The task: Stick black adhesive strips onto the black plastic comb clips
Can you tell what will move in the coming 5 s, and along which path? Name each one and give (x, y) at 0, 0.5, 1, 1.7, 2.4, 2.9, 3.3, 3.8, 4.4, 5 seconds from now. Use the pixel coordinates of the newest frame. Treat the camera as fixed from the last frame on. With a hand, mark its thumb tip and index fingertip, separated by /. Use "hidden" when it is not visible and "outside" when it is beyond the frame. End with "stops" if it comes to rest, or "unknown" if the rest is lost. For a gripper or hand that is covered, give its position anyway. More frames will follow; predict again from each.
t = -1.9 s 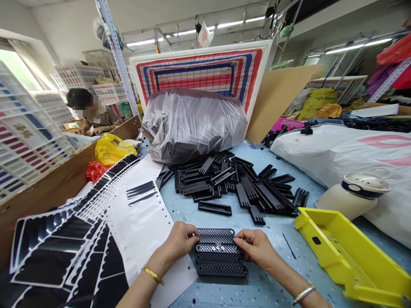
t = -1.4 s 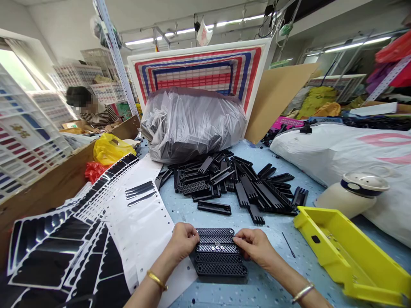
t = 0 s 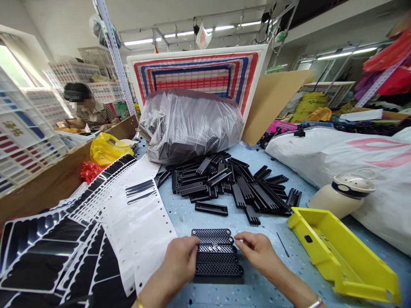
left hand: (197, 248)/(202, 249) (197, 265)/(210, 252) (197, 266)/(210, 253) (197, 264)/(211, 251) (184, 263)/(201, 243) (176, 273)/(197, 247) (172, 271)/(194, 246) (177, 265)/(197, 245) (175, 268)/(195, 245) (181, 262)/(197, 245)
right hand: (232, 242)/(229, 244) (237, 264)/(216, 248) (254, 272)/(229, 251) (250, 270)/(230, 251) (247, 261)/(229, 249) (248, 263)/(228, 249) (247, 263)/(228, 250) (246, 264)/(228, 250) (246, 263)/(229, 250) (243, 259)/(227, 250)

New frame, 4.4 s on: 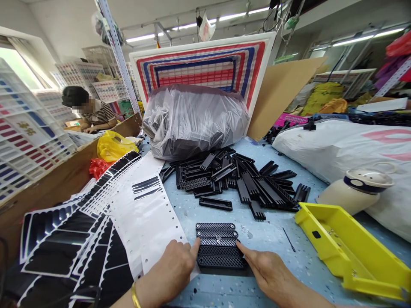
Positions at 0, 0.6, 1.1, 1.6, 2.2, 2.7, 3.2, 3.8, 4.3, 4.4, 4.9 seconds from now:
left hand: (179, 260)/(199, 238) (186, 254)/(201, 238) (214, 242)/(216, 242) (214, 240)/(216, 245) (207, 252)/(211, 261) (204, 254)/(212, 257) (203, 255)/(210, 258) (203, 255)/(211, 256) (200, 262)/(212, 252) (199, 266)/(212, 253) (197, 266)/(207, 250)
right hand: (251, 257)/(233, 244) (247, 253)/(232, 244) (227, 242)/(216, 238) (226, 241)/(222, 250) (228, 252)/(219, 250) (229, 253)/(224, 253) (227, 246)/(227, 257) (238, 251)/(231, 253) (253, 260)/(235, 248) (257, 267)/(234, 250) (265, 276)/(240, 258)

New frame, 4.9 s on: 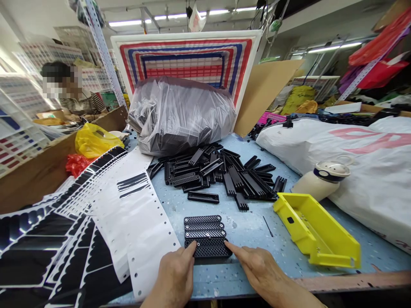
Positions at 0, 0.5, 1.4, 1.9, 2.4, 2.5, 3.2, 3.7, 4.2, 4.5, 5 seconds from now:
left hand: (186, 258)/(196, 242) (176, 268)/(198, 241) (167, 276)/(188, 243) (168, 269)/(188, 242) (176, 258)/(190, 241) (176, 256)/(190, 241) (189, 239)/(187, 243) (192, 235)/(188, 239) stops
right hand: (248, 260)/(226, 246) (244, 256)/(223, 242) (242, 256)/(223, 241) (241, 255)/(222, 242) (233, 246)/(220, 241) (230, 246)/(218, 242) (212, 236)/(212, 242) (212, 228)/(211, 240) (217, 246)/(215, 261) stops

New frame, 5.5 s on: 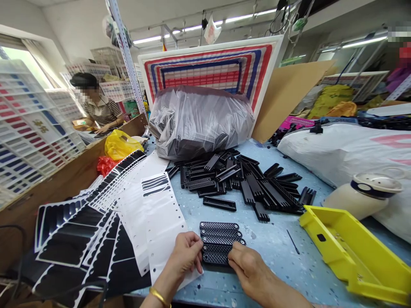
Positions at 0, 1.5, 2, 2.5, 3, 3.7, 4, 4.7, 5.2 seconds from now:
left hand: (208, 241)/(203, 247) (216, 278)/(224, 256) (215, 282)/(224, 256) (216, 282)/(227, 258) (214, 287)/(226, 259) (200, 287)/(212, 257) (195, 282)/(204, 255) (192, 273)/(205, 255) (194, 269)/(207, 256)
right hand: (232, 256)/(231, 272) (230, 262)/(227, 268) (235, 260)/(229, 265) (249, 276)/(229, 261) (274, 296)/(238, 262) (268, 279)/(246, 262) (267, 279)/(244, 262) (265, 275)/(242, 263) (258, 270)/(244, 263)

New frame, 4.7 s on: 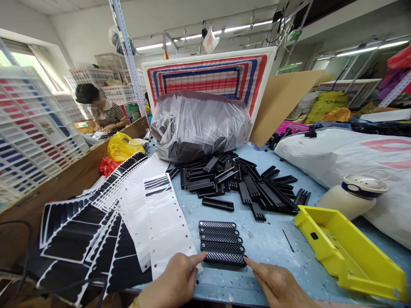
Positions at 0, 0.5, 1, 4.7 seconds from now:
white backing sheet with black strips: (168, 226) (168, 226) (168, 226) (148, 225)
left hand: (191, 269)/(203, 252) (193, 265)/(205, 253) (191, 264)/(203, 249) (163, 232)/(162, 243)
right hand: (260, 271)/(239, 259) (254, 266)/(241, 260) (255, 266)/(240, 261) (186, 225)/(186, 233)

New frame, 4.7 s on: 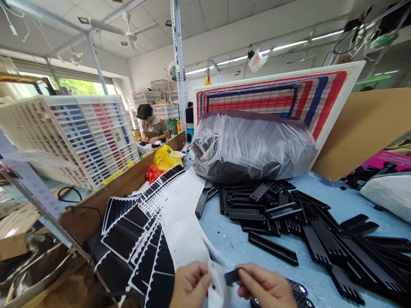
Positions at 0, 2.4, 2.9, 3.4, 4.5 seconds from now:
white backing sheet with black strips: (191, 248) (199, 252) stops
black adhesive strip: (234, 276) hidden outside outside outside

